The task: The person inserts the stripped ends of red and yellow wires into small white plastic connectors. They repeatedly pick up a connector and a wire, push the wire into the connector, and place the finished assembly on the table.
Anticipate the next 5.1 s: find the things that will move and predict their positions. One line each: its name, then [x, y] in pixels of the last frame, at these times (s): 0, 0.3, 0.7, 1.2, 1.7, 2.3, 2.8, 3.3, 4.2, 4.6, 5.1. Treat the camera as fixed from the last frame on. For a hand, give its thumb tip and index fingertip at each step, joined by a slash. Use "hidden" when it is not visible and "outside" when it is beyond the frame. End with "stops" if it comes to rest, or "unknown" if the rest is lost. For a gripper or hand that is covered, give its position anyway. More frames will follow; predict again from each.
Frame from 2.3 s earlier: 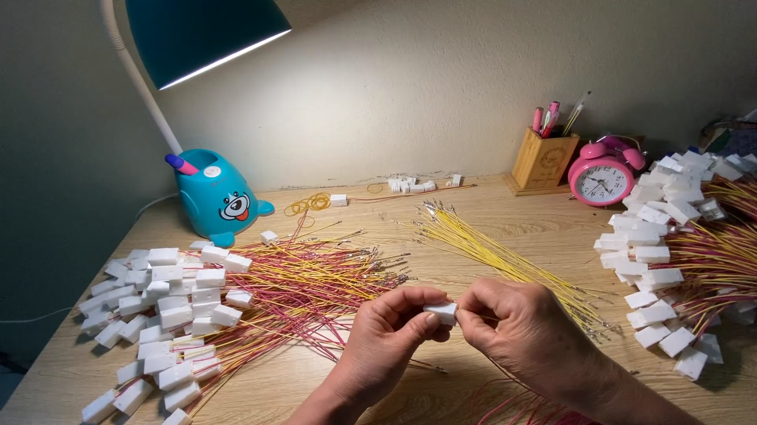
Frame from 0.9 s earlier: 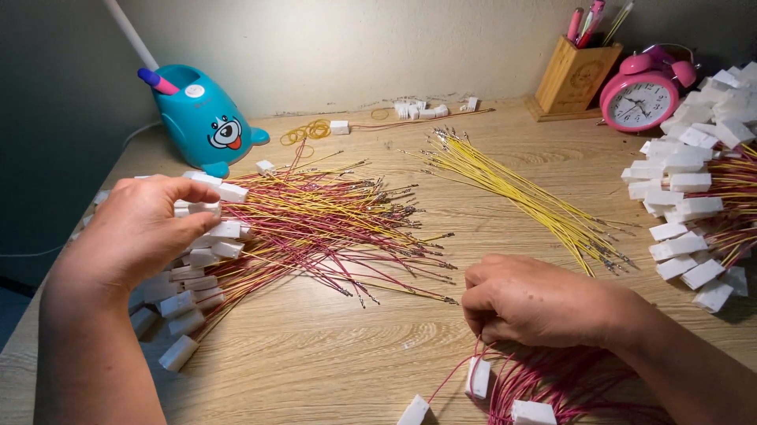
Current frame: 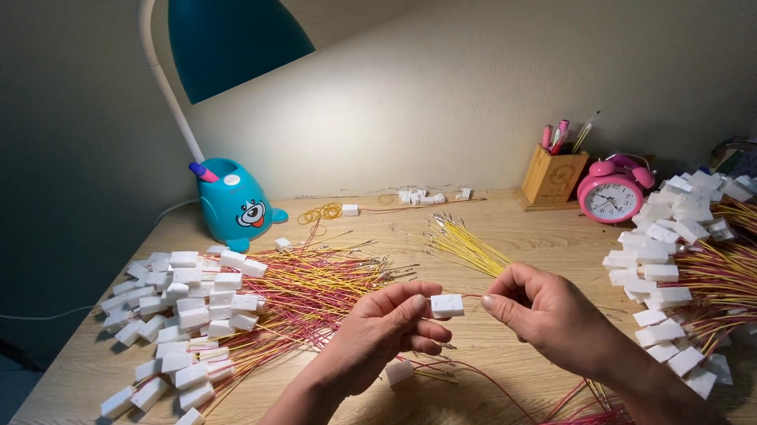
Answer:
white connector with red wire: [446, 306] [449, 318] [447, 331] [440, 319] [442, 320] [445, 320] [444, 317] [442, 310] [442, 310] [446, 314] [446, 315]
yellow wire: hidden hidden hidden [452, 252] [480, 276] [465, 309] [469, 296] [483, 302] [484, 302] [479, 305] [479, 307]
left hand: [424, 298]/[440, 294] [439, 321]/[445, 301] [445, 333]/[450, 324] [438, 323]/[441, 307] [442, 324]/[444, 310] [443, 314]/[450, 309] [442, 317]/[449, 304] [437, 318]/[444, 292] [436, 319]/[444, 294] stops
right hand: [484, 301]/[493, 311] [479, 313]/[481, 316] [520, 304]/[532, 321] [447, 255]/[457, 263] [481, 277]/[484, 286] [468, 312]/[474, 317] [485, 300]/[491, 306] [498, 307]/[508, 318] [502, 306]/[509, 314] [492, 307]/[502, 316] [496, 310]/[502, 317]

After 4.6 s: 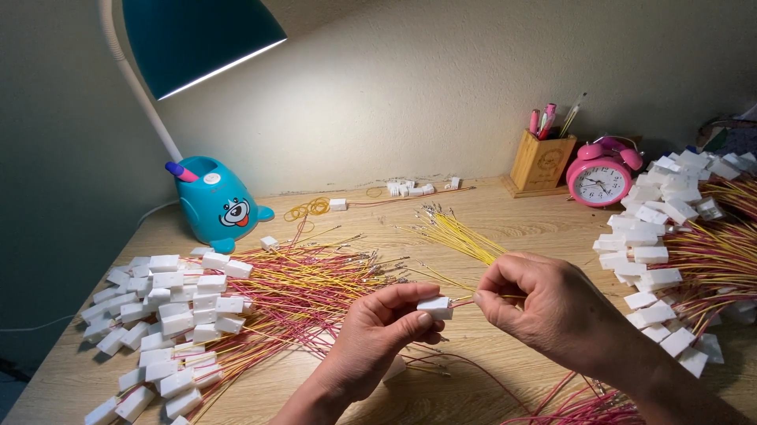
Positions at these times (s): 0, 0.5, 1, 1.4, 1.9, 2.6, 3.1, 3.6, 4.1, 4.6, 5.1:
yellow wire: [468, 297] [468, 300] [463, 307] [459, 306] [456, 307] [461, 312] [459, 311] [462, 312] [458, 312] stops
left hand: [430, 316]/[436, 290] [431, 318]/[437, 291] [432, 319]/[437, 291] [434, 316]/[439, 291] [435, 315]/[440, 293] [439, 318]/[445, 296] [438, 318]/[444, 298] [439, 320]/[446, 302] [437, 320]/[444, 303] [447, 326]/[445, 303] [443, 325]/[440, 307]
right hand: [482, 299]/[492, 308] [486, 301]/[492, 309] [475, 312]/[484, 324] [466, 308]/[475, 318] [462, 308]/[473, 318] [472, 316]/[479, 323] [464, 314]/[475, 322] [463, 315]/[471, 322] [459, 314]/[467, 322] [464, 316]/[471, 323] [459, 317]/[466, 325]

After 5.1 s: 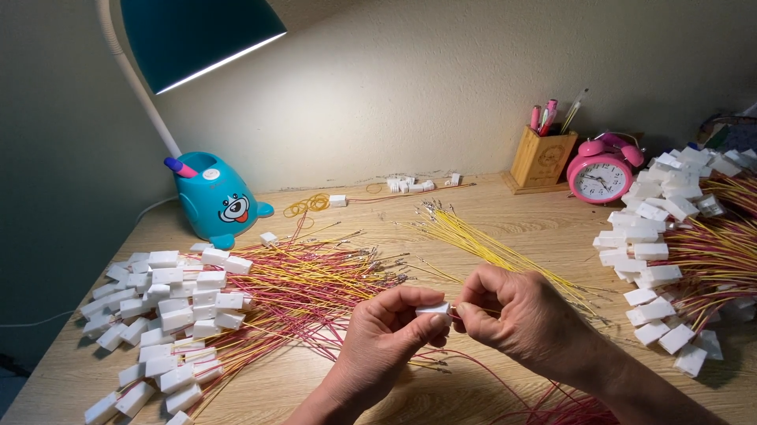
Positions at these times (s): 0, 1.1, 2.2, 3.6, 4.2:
left hand: [443, 321]/[440, 302] [443, 320]/[440, 295] [439, 319]/[432, 304] [438, 321]/[427, 295] [433, 314]/[423, 286]

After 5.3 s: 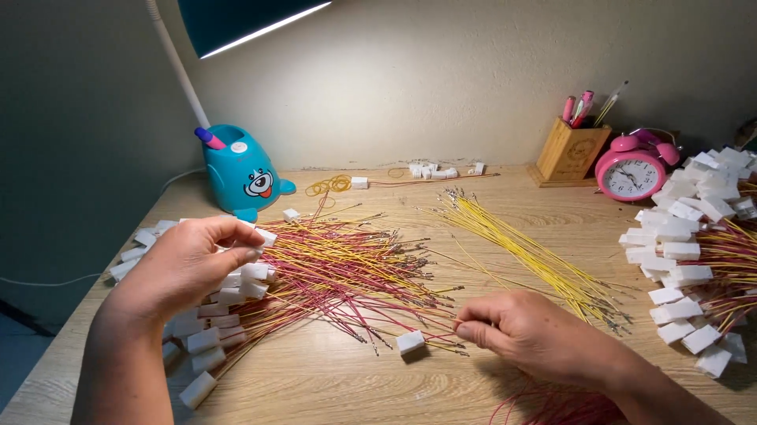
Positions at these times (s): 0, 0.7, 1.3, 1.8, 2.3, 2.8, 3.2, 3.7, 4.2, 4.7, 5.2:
white connector with red wire: [410, 342] [413, 326] [441, 275] [445, 278] [447, 289] [444, 281] [450, 285] stops
yellow wire: hidden hidden hidden hidden [470, 254] [487, 231] [491, 288] [491, 283] [491, 280] [486, 286] [485, 289]
left hand: [256, 249]/[269, 248] [230, 269]/[250, 270] [422, 269]/[440, 262] [446, 287]/[456, 270] [451, 295]/[451, 279] [443, 286]/[449, 266] [447, 290]/[449, 273] stops
right hand: [455, 333]/[469, 347] [455, 323]/[464, 327] [496, 297]/[501, 307] [501, 292]/[506, 303] [465, 251]/[474, 252] [487, 229]/[488, 243] [509, 292]/[510, 298] [510, 285]/[518, 296] [510, 286]/[516, 294] [512, 291]/[517, 305] [506, 294]/[513, 305]

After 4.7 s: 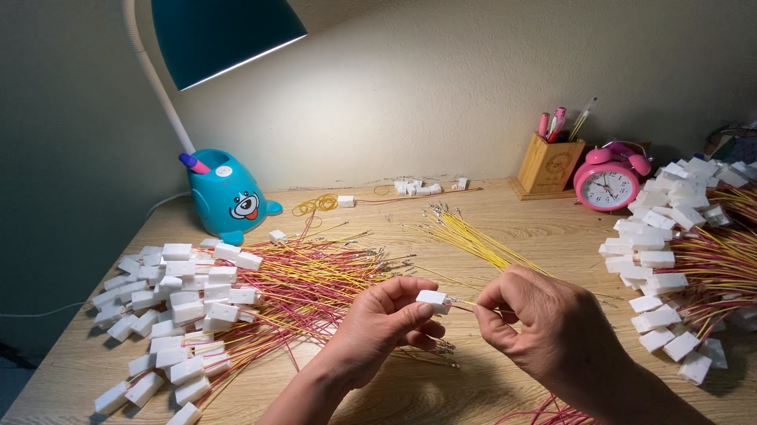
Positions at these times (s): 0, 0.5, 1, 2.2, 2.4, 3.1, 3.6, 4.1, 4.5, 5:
white connector with red wire: [433, 301] [434, 302] [438, 308] [439, 309] [439, 309] [437, 308] [444, 310] [442, 306] [446, 309] [448, 313]
left hand: [431, 306]/[434, 291] [432, 307]/[435, 291] [438, 314]/[441, 299] [442, 315]/[445, 306] [442, 314]/[445, 305] [440, 313]/[442, 303] [446, 317]/[447, 305] [442, 313]/[444, 301] [446, 315]/[449, 305] [448, 321]/[450, 307]
right hand: [491, 306]/[495, 320] [485, 309]/[492, 320] [476, 311]/[485, 320] [473, 315]/[469, 322] [468, 314]/[465, 320] [464, 313]/[464, 319] [474, 314]/[474, 322] [469, 312]/[468, 318] [476, 316]/[475, 322] [468, 315]/[476, 326]

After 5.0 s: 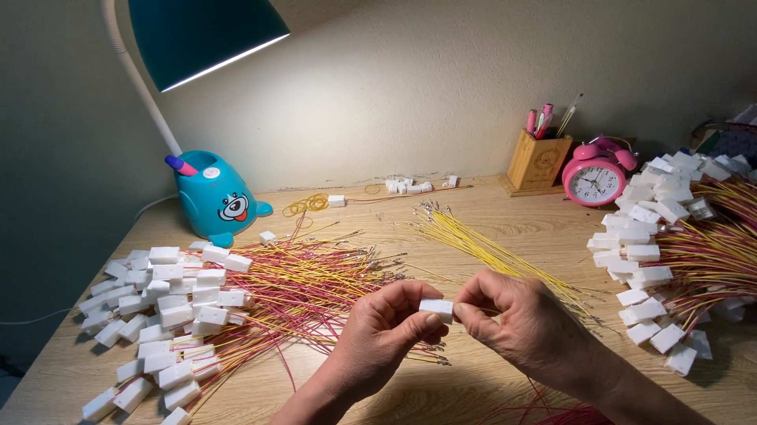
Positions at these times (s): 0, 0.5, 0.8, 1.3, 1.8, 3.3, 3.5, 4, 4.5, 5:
white connector with red wire: [436, 309] [432, 309] [433, 311] [431, 304] [433, 308] [197, 333] [197, 345] stops
white connector with red wire: hidden hidden hidden hidden hidden outside outside outside outside [440, 295]
yellow wire: hidden hidden hidden hidden hidden [451, 312] [451, 312] [450, 292] [615, 402] [623, 391]
left hand: [438, 317]/[440, 304] [436, 315]/[439, 308] [437, 316]/[437, 309] [430, 314]/[435, 297] [436, 317]/[436, 302] [196, 330]/[186, 295] [318, 317]/[315, 280] outside outside [426, 290]/[448, 276]
right hand: [458, 311]/[466, 321] [455, 311]/[463, 322] [454, 311]/[460, 320] [454, 310]/[455, 318] [456, 308]/[460, 320] [509, 400]/[515, 402] [466, 310]/[467, 308] [431, 268]/[456, 281] [512, 296]/[509, 295] [539, 298]/[536, 311]

